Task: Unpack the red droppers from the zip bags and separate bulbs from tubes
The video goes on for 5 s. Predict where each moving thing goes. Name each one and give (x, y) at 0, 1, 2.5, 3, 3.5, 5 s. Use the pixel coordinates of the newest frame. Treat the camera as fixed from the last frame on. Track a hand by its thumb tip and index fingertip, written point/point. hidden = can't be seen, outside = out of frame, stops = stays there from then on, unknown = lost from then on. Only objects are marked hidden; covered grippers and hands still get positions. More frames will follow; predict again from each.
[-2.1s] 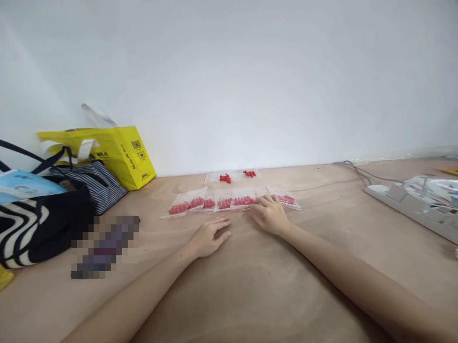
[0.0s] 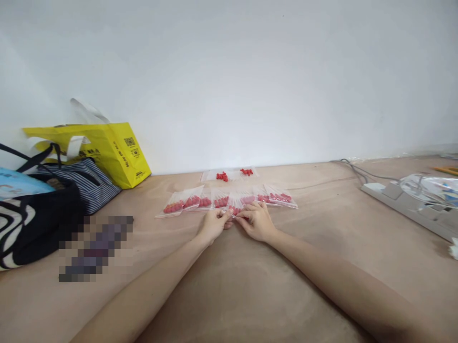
clear zip bag: (238, 204) (239, 203) (240, 229) (236, 228) (235, 228) (231, 227)
bunch of red-bulb droppers: hidden hidden (243, 225) (240, 225) (240, 225) (270, 220)
left hand: (236, 209)/(231, 218) (236, 214)/(235, 222) (229, 240)/(238, 226) (230, 237)/(237, 219) (229, 237)/(235, 219) (222, 234)/(227, 219)
right hand: (237, 218)/(237, 220) (238, 214)/(239, 220) (251, 226)/(246, 222) (245, 239)/(238, 215) (245, 237)/(245, 226) (267, 226)/(267, 224)

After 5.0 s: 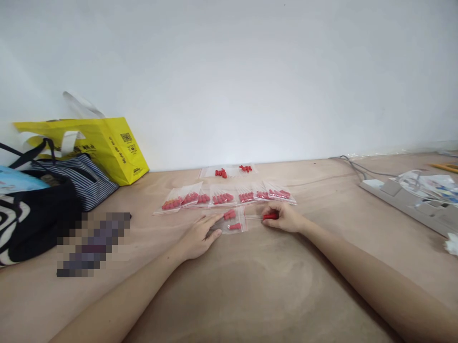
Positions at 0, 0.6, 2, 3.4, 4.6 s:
clear zip bag: (229, 223) (226, 221) (224, 224) (229, 223) (201, 224)
bunch of red-bulb droppers: (268, 216) (256, 223) hidden (259, 222) (259, 222)
bunch of red-bulb droppers: (231, 221) (231, 221) (231, 221) (251, 217) (274, 211)
left hand: (220, 230)/(225, 215) (218, 228)/(222, 214) (220, 233)/(223, 213) (220, 232)/(225, 217) (198, 228)/(199, 216)
right hand: (265, 222)/(266, 220) (253, 216)/(255, 215) (234, 231)/(232, 213) (253, 221)/(253, 218) (265, 217)/(268, 211)

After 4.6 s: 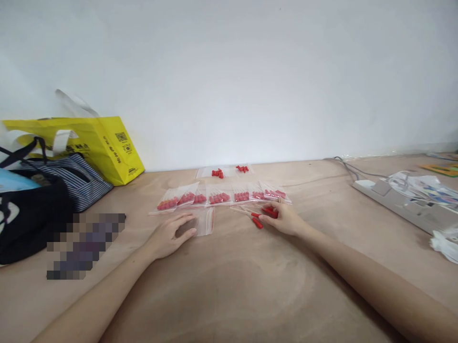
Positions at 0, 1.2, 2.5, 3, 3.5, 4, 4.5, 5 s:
clear zip bag: (197, 224) (180, 225) stops
clear zip bag: (258, 193) (259, 186) (236, 249) (236, 249) (239, 245) (238, 243) (240, 242) (236, 244)
zip bag of red droppers: (242, 194) (242, 194) (243, 194) (252, 188) stops
bunch of red-bulb droppers: (255, 221) (255, 221) (255, 221) (253, 212) (261, 209) stops
left hand: (194, 229)/(195, 217) (220, 219)/(222, 214) (219, 201)/(225, 196) (224, 222)/(228, 220) (229, 242)/(237, 237) (207, 236)/(217, 225) (240, 239)/(249, 233) (245, 230)/(253, 232)
right hand: (261, 217)/(263, 211) (271, 177)/(269, 180) (244, 200)/(239, 195) (245, 209)/(258, 198) (259, 202)/(260, 197) (260, 221)/(269, 226) (260, 232)/(256, 233) (257, 233)/(252, 237)

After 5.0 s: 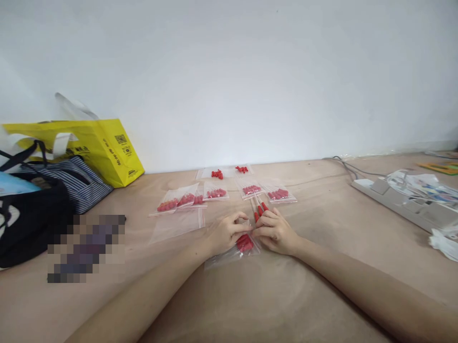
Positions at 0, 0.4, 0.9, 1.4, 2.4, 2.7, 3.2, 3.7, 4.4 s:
clear zip bag: (236, 245) (235, 246) (231, 245) (236, 244) (231, 233) (230, 234) (232, 234) (237, 233) hidden
bunch of red-bulb droppers: (244, 245) (243, 246) (238, 243) (242, 243) (238, 229) (236, 230) (240, 231) (252, 221) (277, 195)
left hand: (245, 230)/(253, 233) (242, 232)/(249, 237) (236, 226)/(244, 234) (233, 264)/(242, 231) (231, 247)/(234, 219) (232, 248)/(235, 221) stops
right hand: (257, 233)/(252, 238) (258, 234)/(252, 239) (253, 235)/(257, 242) (259, 240)/(247, 241) (237, 239)/(242, 226) (237, 237)/(240, 223) (238, 240)/(244, 230) (248, 231)/(249, 223) (279, 197)/(285, 193)

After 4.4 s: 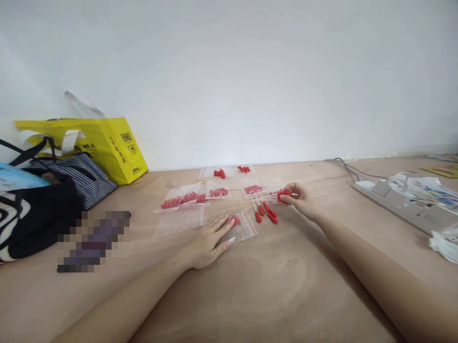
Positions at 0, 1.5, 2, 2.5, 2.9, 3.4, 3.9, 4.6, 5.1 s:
clear zip bag: hidden (236, 230) (231, 233) (232, 234) (234, 234) (233, 234) (233, 234) (202, 221) (188, 230)
bunch of red-bulb droppers: (279, 194) hidden (281, 214) stops
bunch of red-bulb droppers: (235, 221) (235, 221) (234, 225) (238, 229) (256, 220) (283, 198) (268, 211) (274, 214) (274, 214)
right hand: (281, 197)/(287, 193) (258, 216)/(256, 219) (242, 230)/(238, 223) (240, 237)/(243, 228) (253, 227)/(253, 225) (282, 200)/(282, 199) (267, 214)/(265, 215) (258, 191)/(264, 189) (259, 181)/(261, 181)

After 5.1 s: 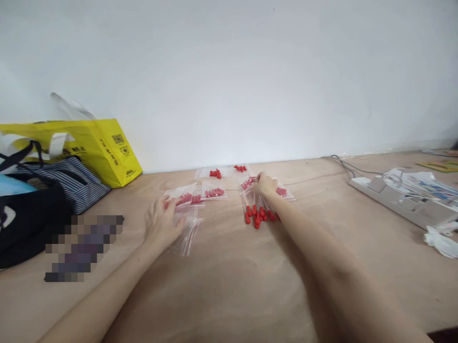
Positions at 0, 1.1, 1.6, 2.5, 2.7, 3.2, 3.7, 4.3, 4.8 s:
clear zip bag: (171, 226) (171, 226) (171, 226) (171, 226) (171, 226) (166, 230) (162, 233) (153, 233) (153, 233)
clear zip bag: (182, 233) (187, 254) (187, 254) (187, 254) (187, 254) (193, 253) (174, 237) (167, 234) (167, 234)
zip bag of red droppers: (249, 184) (216, 208) (201, 201) (222, 211) (228, 214) (226, 215) (224, 217) stops
single red-bulb dropper: hidden hidden (214, 210) (241, 211) (245, 212) (246, 206) stops
left hand: (182, 215)/(179, 201) (214, 223)/(215, 207) (199, 211)/(196, 224) (210, 219)/(215, 218) (216, 224)/(222, 224) (204, 221)/(203, 215) (164, 220)/(164, 217) (232, 229)/(230, 234) (232, 227)/(223, 239)
right hand: (255, 181)/(257, 181) (226, 205)/(223, 210) (222, 207)/(217, 206) (264, 210)/(258, 212) (255, 219)/(249, 212) (251, 227)/(245, 221) (236, 225)/(235, 229) (241, 226)/(238, 223) (239, 227)/(235, 227)

